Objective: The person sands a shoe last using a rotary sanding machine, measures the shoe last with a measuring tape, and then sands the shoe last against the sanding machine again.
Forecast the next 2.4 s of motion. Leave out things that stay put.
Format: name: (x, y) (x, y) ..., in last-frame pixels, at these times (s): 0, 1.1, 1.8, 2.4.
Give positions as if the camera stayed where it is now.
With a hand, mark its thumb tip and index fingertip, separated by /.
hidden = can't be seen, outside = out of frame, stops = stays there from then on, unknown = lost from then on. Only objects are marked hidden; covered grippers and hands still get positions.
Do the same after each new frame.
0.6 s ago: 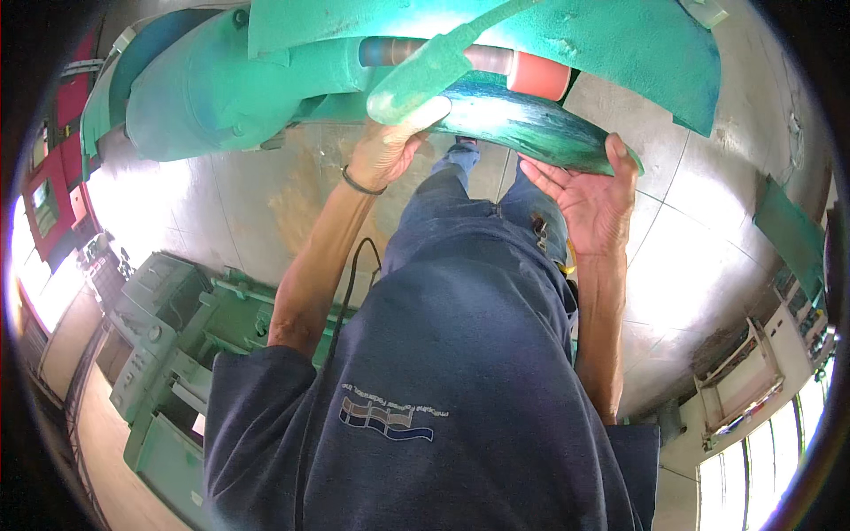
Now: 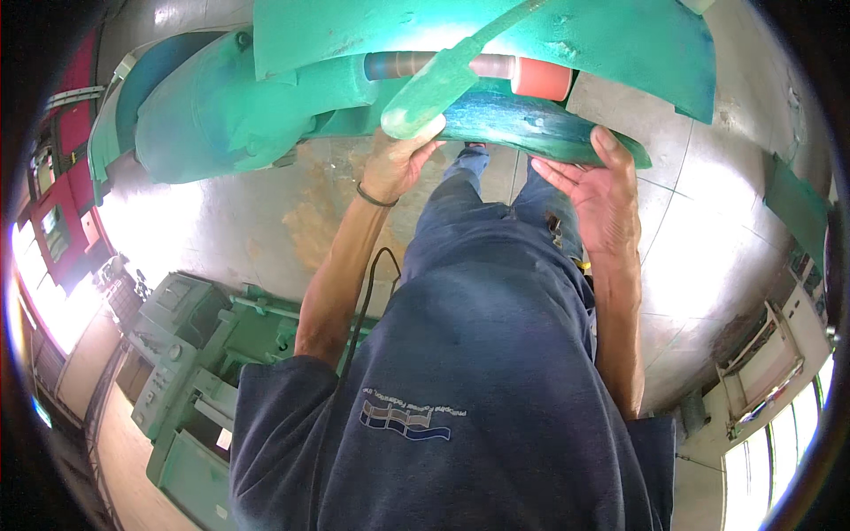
blue-green shoe last: (529, 125) (534, 136) (534, 132) (534, 151)
left hand: (428, 124)/(425, 94) (447, 132)/(460, 102) (456, 123)/(466, 93) (447, 147)/(452, 101)
right hand: (605, 131)/(576, 127) (559, 144)/(596, 135) (547, 138)/(591, 130) (610, 178)/(601, 164)

